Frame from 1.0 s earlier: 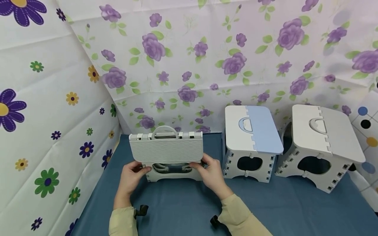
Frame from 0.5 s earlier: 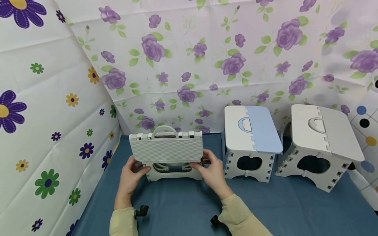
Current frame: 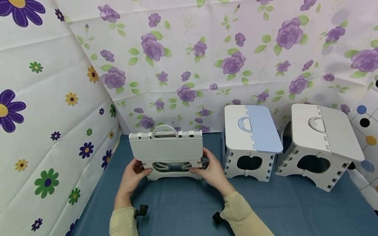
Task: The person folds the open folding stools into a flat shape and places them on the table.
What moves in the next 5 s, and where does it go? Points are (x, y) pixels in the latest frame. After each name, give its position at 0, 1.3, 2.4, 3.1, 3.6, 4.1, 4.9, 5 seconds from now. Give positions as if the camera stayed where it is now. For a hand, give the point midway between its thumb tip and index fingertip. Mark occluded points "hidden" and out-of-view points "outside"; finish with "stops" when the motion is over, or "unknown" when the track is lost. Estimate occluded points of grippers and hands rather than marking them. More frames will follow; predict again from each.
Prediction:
small gray and white folding stool: (167, 154) (167, 154) (168, 150) (161, 146) (155, 149) (150, 158) (146, 163) (146, 164)
left hand: (149, 160) (152, 164) (152, 162) (144, 160) (132, 161) (123, 161) (124, 168) (123, 168)
right hand: (192, 157) (192, 165) (192, 164) (186, 164) (175, 172) (165, 179) (161, 178) (161, 177)

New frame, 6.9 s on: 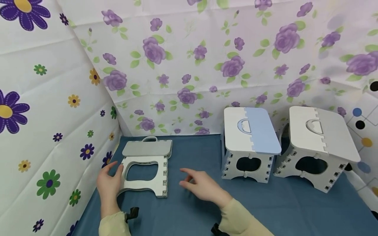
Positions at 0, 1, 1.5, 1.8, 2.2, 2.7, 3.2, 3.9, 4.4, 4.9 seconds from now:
blue and white folding stool: (250, 144) (250, 144) (250, 144) (250, 143) (250, 143) (240, 147) (231, 151) (219, 157) (216, 157) (210, 158)
left hand: (119, 162) (161, 147) (158, 148) (157, 148) (158, 148) (158, 149) (165, 151) (174, 156) (179, 158) (180, 159)
right hand: (178, 174) (261, 165) (259, 156) (260, 157) (260, 158) (256, 159) (253, 155) (246, 152) (246, 149) (238, 150)

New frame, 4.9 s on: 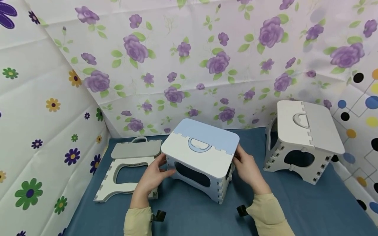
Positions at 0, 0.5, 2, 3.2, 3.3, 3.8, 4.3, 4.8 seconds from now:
blue and white folding stool: (200, 157) (198, 156) (196, 150) (195, 149) stops
left hand: (170, 159) (172, 158) (176, 161) (175, 156) (175, 156) (175, 156) (176, 166) (178, 166)
right hand: (228, 147) (229, 146) (224, 150) (211, 153) (211, 153) (213, 152) (212, 161) (211, 164)

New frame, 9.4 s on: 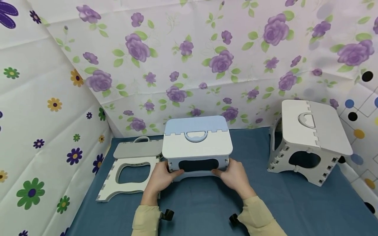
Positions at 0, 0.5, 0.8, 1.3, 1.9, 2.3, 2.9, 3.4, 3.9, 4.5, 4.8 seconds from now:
left hand: (179, 166) (180, 166) (180, 166) (180, 163) (179, 165) (179, 162) (179, 166) (181, 163) (180, 167) (177, 157) (176, 156)
right hand: (214, 165) (214, 164) (214, 166) (213, 166) (213, 165) (212, 163) (211, 164) (211, 163) (212, 164) (214, 156) (214, 156)

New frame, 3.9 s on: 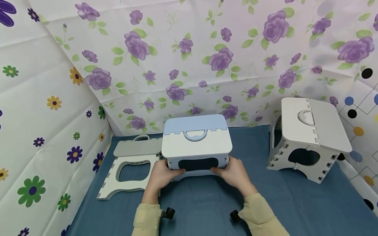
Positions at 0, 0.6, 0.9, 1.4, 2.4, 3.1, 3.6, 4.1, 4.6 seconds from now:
left hand: (180, 165) (177, 155) (176, 154) (177, 154) (179, 158) (176, 153) stops
right hand: (212, 162) (214, 153) (214, 154) (214, 153) (215, 155) (212, 150) (211, 150) (211, 152) (210, 154)

